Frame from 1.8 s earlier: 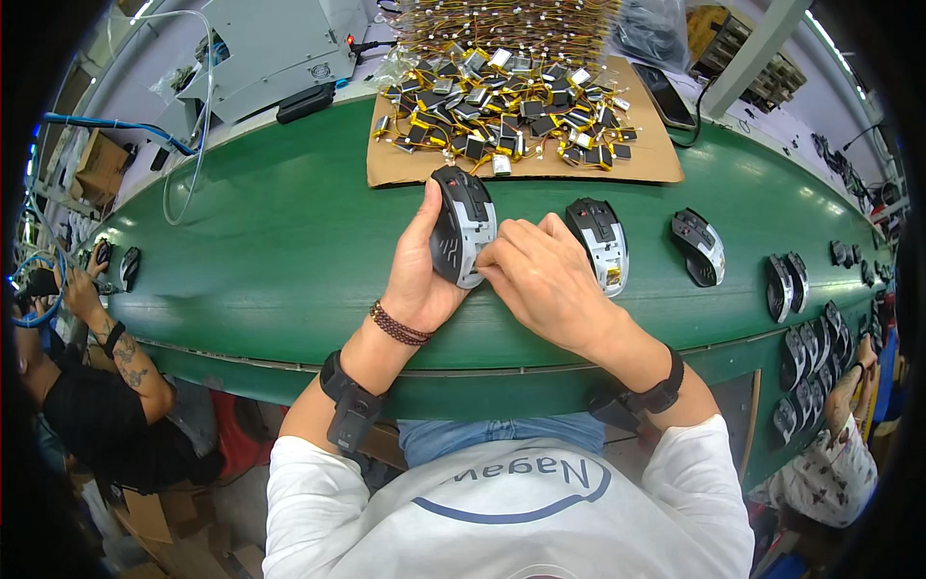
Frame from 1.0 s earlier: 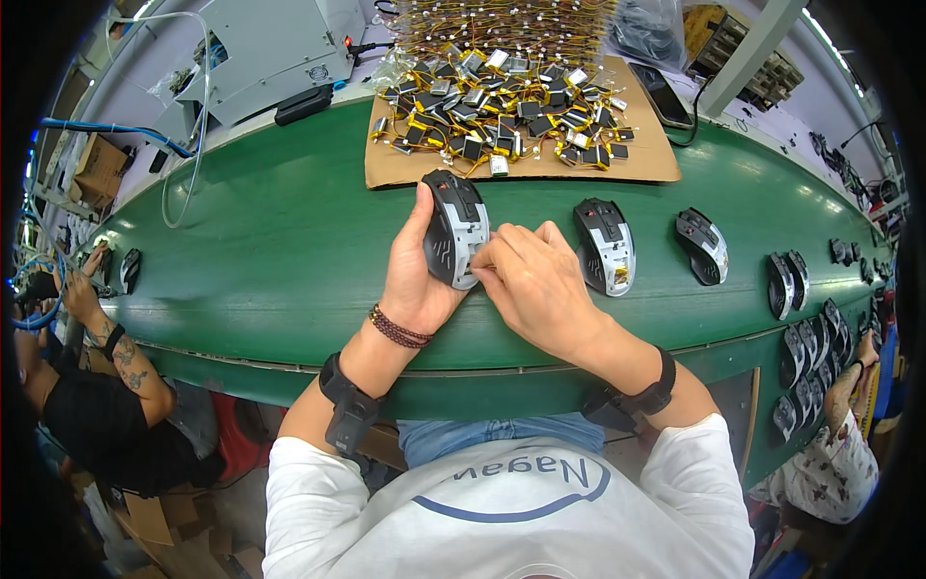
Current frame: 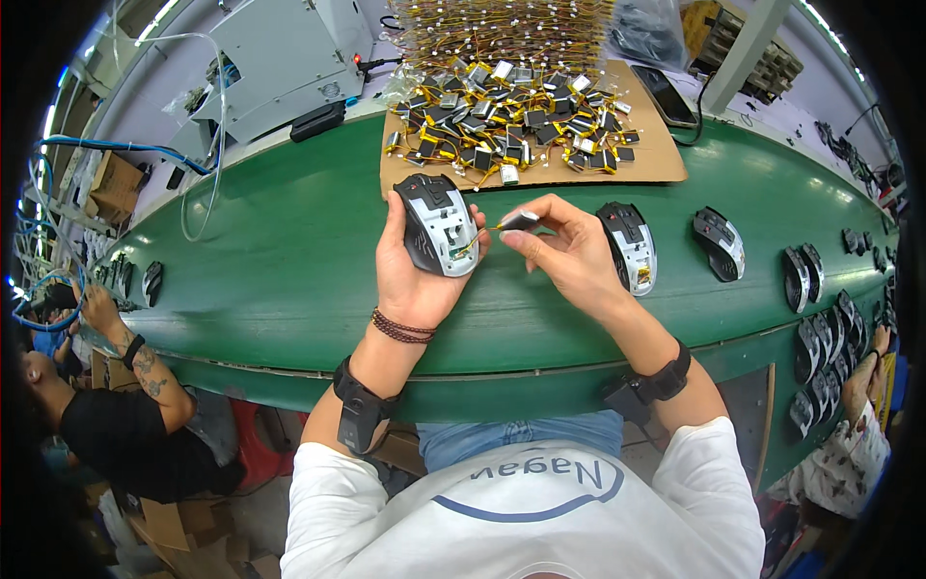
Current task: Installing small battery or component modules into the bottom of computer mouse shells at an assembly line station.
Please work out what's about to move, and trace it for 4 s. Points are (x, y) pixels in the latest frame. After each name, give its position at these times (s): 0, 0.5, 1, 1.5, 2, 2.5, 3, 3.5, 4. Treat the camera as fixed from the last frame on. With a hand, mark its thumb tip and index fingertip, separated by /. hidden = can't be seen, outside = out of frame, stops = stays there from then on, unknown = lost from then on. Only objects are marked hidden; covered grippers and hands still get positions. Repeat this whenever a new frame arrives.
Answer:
black and grey mouse shell: (438, 224) (446, 235) (422, 234) (457, 234) (479, 240) (463, 253) (471, 244) (451, 239) (462, 236)
small battery with yellow tape: (518, 221) (472, 248) (444, 260) (481, 263) (503, 267) (467, 279) (484, 267) (466, 263) (489, 267)
left hand: (389, 194)/(445, 187) (399, 205)/(447, 194) (385, 211)/(443, 202) (409, 218)/(466, 206) (427, 202)/(471, 198) (433, 215)/(475, 212) (432, 213)/(480, 211) (408, 210)/(470, 197) (411, 214)/(489, 203)
right hand: (509, 235)/(510, 223) (492, 257)/(487, 242) (490, 273)/(477, 257) (491, 262)/(498, 255) (501, 262)/(499, 252) (494, 288)/(495, 277) (501, 292)/(497, 282) (505, 270)/(513, 255) (497, 271)/(490, 254)

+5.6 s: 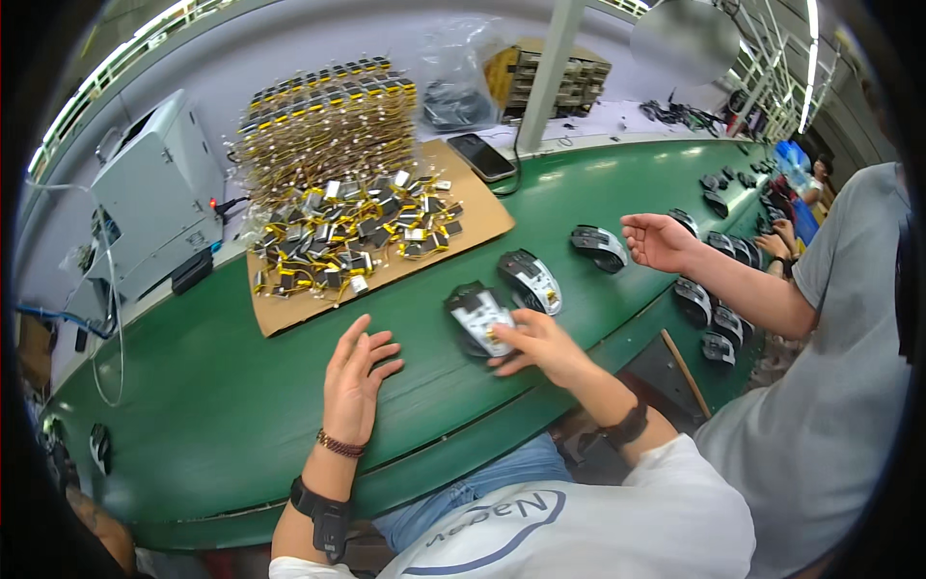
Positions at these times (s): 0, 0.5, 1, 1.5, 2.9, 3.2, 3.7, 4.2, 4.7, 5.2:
black and grey mouse shell: (480, 320) (510, 300) stops
small battery with yellow tape: (493, 336) (533, 315) stops
black and grey mouse shell: (100, 447) (100, 447) (100, 447) (100, 447) (99, 473) (118, 466) (317, 381) (353, 328) (347, 340) (350, 339)
small battery with yellow tape: hidden hidden hidden (394, 365) (394, 368) (390, 359) (401, 355) (428, 332) hidden hidden
left hand: (355, 340)/(361, 318) (361, 339)/(372, 324) (375, 343)/(387, 327) (373, 349)/(374, 319) (110, 442)/(89, 450) (119, 452)/(99, 471) (299, 359)/(313, 358) (313, 322)/(351, 304) (311, 331)/(345, 314) (319, 331)/(351, 313)
right hand: (495, 326)/(493, 325) (458, 212)/(467, 204) (411, 161)/(414, 167) (389, 321)/(391, 356) (381, 378)/(384, 369) (366, 375)/(369, 369) (366, 369)/(362, 370) (390, 341)/(390, 332) (389, 371)/(392, 365) (397, 367)/(394, 363)

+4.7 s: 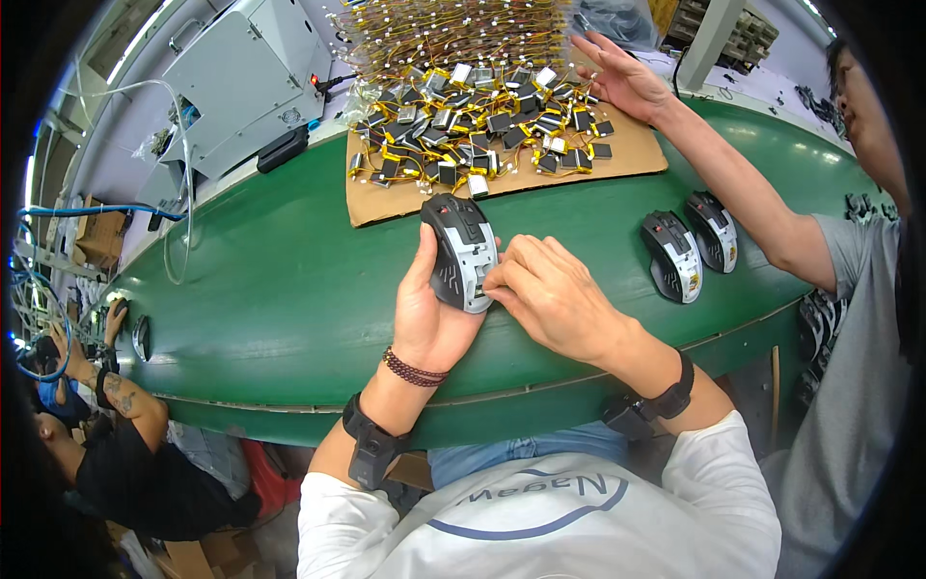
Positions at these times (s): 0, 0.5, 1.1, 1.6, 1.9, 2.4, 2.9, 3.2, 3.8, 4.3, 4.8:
black and grey mouse shell: (462, 253) (468, 253) (441, 268) (390, 283) (433, 238) (449, 248) (426, 241) (431, 249) (437, 245) (413, 277) (437, 264)
small battery with yellow tape: hidden hidden hidden (517, 306) (516, 314) (515, 328) (507, 298) (511, 300) (505, 299) (501, 306) (495, 314)
left hand: (417, 227)/(464, 216) (427, 229)/(472, 216) (422, 234)/(461, 219) (379, 231)/(439, 191) (373, 243)/(446, 195) (359, 290)/(435, 211) (348, 260)/(420, 203) (349, 284)/(414, 203) (342, 266)/(405, 196) (318, 325)/(347, 212) (329, 295)/(376, 208)
right hand: (500, 294)/(504, 289) (510, 293)/(508, 288) (495, 294)/(498, 291) (478, 280)/(488, 259) (479, 287)/(474, 276) (480, 300)/(471, 284) (469, 297)/(461, 287) (472, 297)/(462, 290) (472, 300)/(460, 289) (464, 317)/(454, 294) (464, 321)/(451, 282)

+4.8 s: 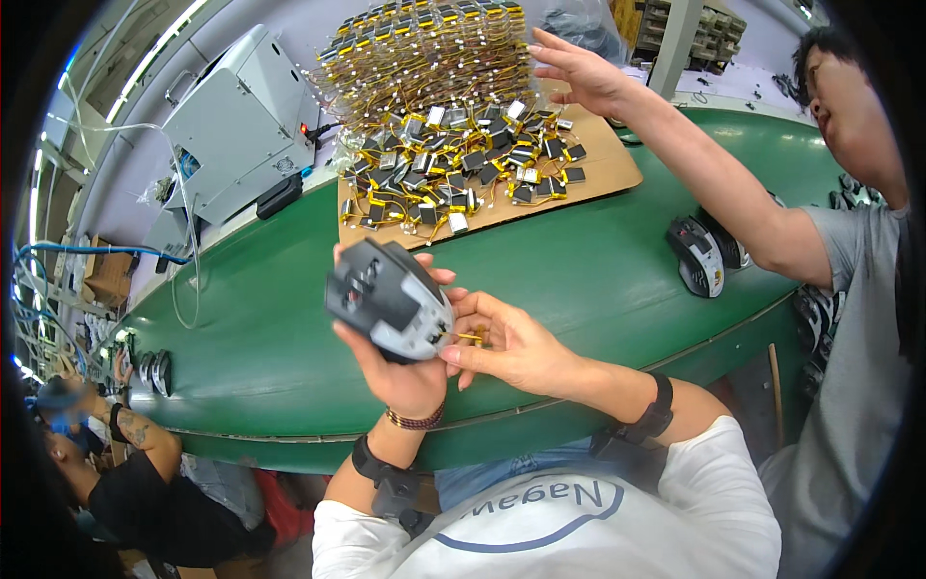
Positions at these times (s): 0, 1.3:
black and grey mouse shell: (389, 301) (421, 280)
small battery with yellow tape: (479, 340) (468, 287)
left hand: (324, 330)/(363, 249) (376, 274)/(424, 243)
right hand: (448, 348)/(437, 313) (478, 293)/(464, 294)

